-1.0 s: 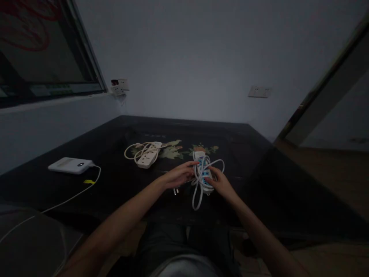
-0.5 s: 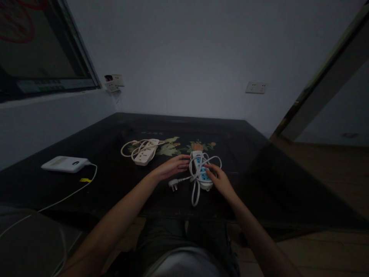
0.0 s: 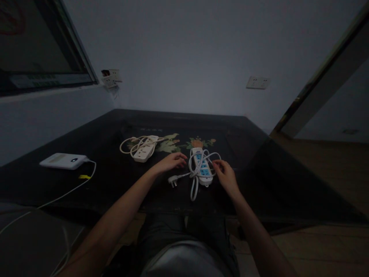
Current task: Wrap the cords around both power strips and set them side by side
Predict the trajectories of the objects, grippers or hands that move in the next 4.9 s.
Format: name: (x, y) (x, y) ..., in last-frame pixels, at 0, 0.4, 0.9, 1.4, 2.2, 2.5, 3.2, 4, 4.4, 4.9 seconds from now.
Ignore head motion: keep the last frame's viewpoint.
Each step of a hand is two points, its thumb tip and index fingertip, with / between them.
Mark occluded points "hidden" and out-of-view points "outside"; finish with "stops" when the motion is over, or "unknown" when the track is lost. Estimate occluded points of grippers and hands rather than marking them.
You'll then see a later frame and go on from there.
white power strip with blue sockets and cord: (202, 166) (202, 166) (202, 166) (201, 165) (188, 159) (183, 153) (183, 158) (194, 167) (193, 170) (192, 172)
left hand: (184, 162)/(187, 160) (185, 162)/(187, 161) (186, 164)/(188, 164) (187, 164)/(189, 162) (186, 152)/(185, 146) (179, 146)/(187, 151) (183, 147)/(187, 143) (195, 164)/(187, 147) (194, 166)/(189, 152) (191, 166)/(191, 158)
right hand: (214, 163)/(212, 163) (218, 165)/(217, 165) (203, 184)/(211, 168) (202, 178)/(207, 167) (193, 186)/(199, 169) (194, 180)/(198, 170) (207, 171)/(204, 172) (243, 174)/(240, 174) (238, 178)/(235, 178) (235, 182)/(232, 182)

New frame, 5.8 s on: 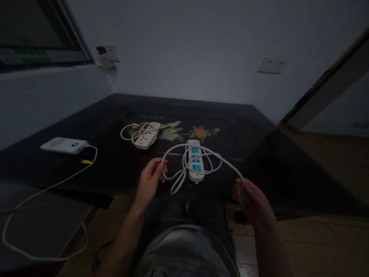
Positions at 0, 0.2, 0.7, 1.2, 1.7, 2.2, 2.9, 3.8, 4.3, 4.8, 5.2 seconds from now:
white power strip with blue sockets and cord: (195, 160) (195, 160) (196, 159) (195, 159) (195, 158) (195, 160) (197, 159) (197, 158) (198, 159) (200, 153) (200, 150)
left hand: (165, 164)/(167, 163) (158, 162)/(159, 161) (156, 158)/(154, 156) (164, 145)/(160, 149) (162, 141)/(157, 144) (127, 135)/(132, 130) (177, 167)/(176, 168) (183, 163)/(186, 163) (194, 171)/(194, 159) (200, 156)/(196, 146) (199, 150)/(194, 140)
right hand: (242, 184)/(236, 182) (226, 194)/(218, 186) (205, 197)/(195, 181) (141, 251)/(138, 243) (153, 265)/(157, 246) (168, 235)/(166, 232) (195, 192)/(192, 196) (208, 188)/(206, 183) (211, 177)/(212, 165) (209, 169)/(206, 159) (210, 169)/(211, 154)

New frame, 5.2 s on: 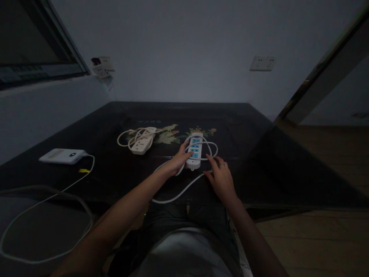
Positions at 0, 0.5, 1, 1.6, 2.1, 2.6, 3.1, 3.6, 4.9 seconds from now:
white power strip with blue sockets and cord: (195, 151) (186, 131) (192, 143) (186, 147) (154, 140) (173, 153) (190, 167) (189, 170) (188, 173)
left hand: (194, 152)/(189, 142) (181, 135)/(178, 121) (188, 155)/(181, 130) (181, 160)/(168, 138) (152, 149)/(139, 136) (169, 162)/(161, 147) (187, 171)/(180, 156) (187, 174)/(178, 159) (233, 198)/(230, 194)
right hand: (206, 169)/(206, 155) (222, 158)/(222, 152) (214, 140)/(209, 142) (220, 156)/(221, 160) (249, 135)/(246, 137) (239, 142)/(239, 147) (234, 148)/(232, 147) (257, 169)/(254, 157) (262, 171)/(264, 171)

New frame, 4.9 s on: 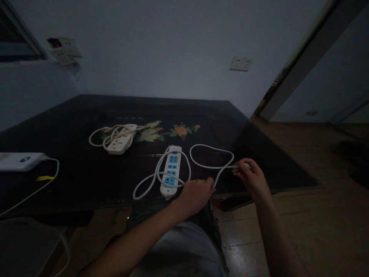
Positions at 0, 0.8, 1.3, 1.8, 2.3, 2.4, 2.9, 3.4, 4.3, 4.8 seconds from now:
white power strip with blue sockets and cord: (171, 171) (170, 171) (171, 170) (159, 172) (158, 171) (162, 171) (170, 171) (169, 173) (170, 170) (166, 169)
left hand: (214, 190)/(212, 187) (212, 188)/(214, 183) (214, 193)/(212, 185) (156, 166)/(161, 157) (152, 168)/(157, 164) (153, 169)/(158, 164) (154, 168)/(160, 167) (157, 166)/(158, 156) (154, 169)/(155, 157) (132, 175)/(135, 172)
right hand: (239, 163)/(241, 163) (237, 110)/(237, 101) unknown

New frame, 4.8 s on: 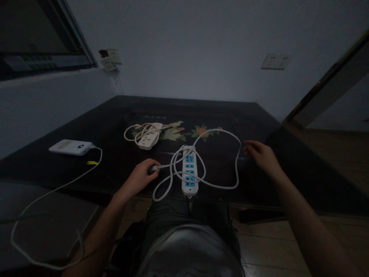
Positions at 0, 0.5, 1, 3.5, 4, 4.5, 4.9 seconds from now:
white power strip with blue sockets and cord: (190, 169) (189, 169) (200, 169) (223, 161) (230, 160) (230, 161) (231, 163)
left hand: (160, 170)/(161, 168) (170, 170)/(174, 166) (190, 168)/(193, 167) unknown
right hand: (246, 147)/(241, 144) (213, 205)/(206, 198) (191, 191)/(204, 175) (225, 172)/(233, 169) (230, 171)/(241, 167) (228, 175)/(237, 166) (239, 180)/(240, 170)

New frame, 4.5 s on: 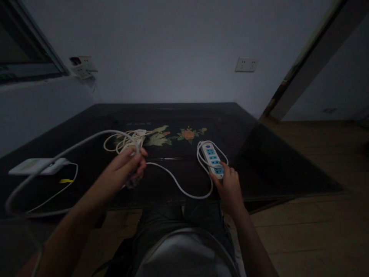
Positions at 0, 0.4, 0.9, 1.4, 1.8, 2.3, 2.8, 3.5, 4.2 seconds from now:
right hand: (212, 173)/(220, 163) (222, 177)/(222, 167) (201, 153)/(195, 152) (204, 137)/(200, 140) (241, 107)/(243, 112) (221, 150)/(220, 144) (211, 150)/(217, 147) (231, 67)/(239, 61) (237, 91)/(244, 89)

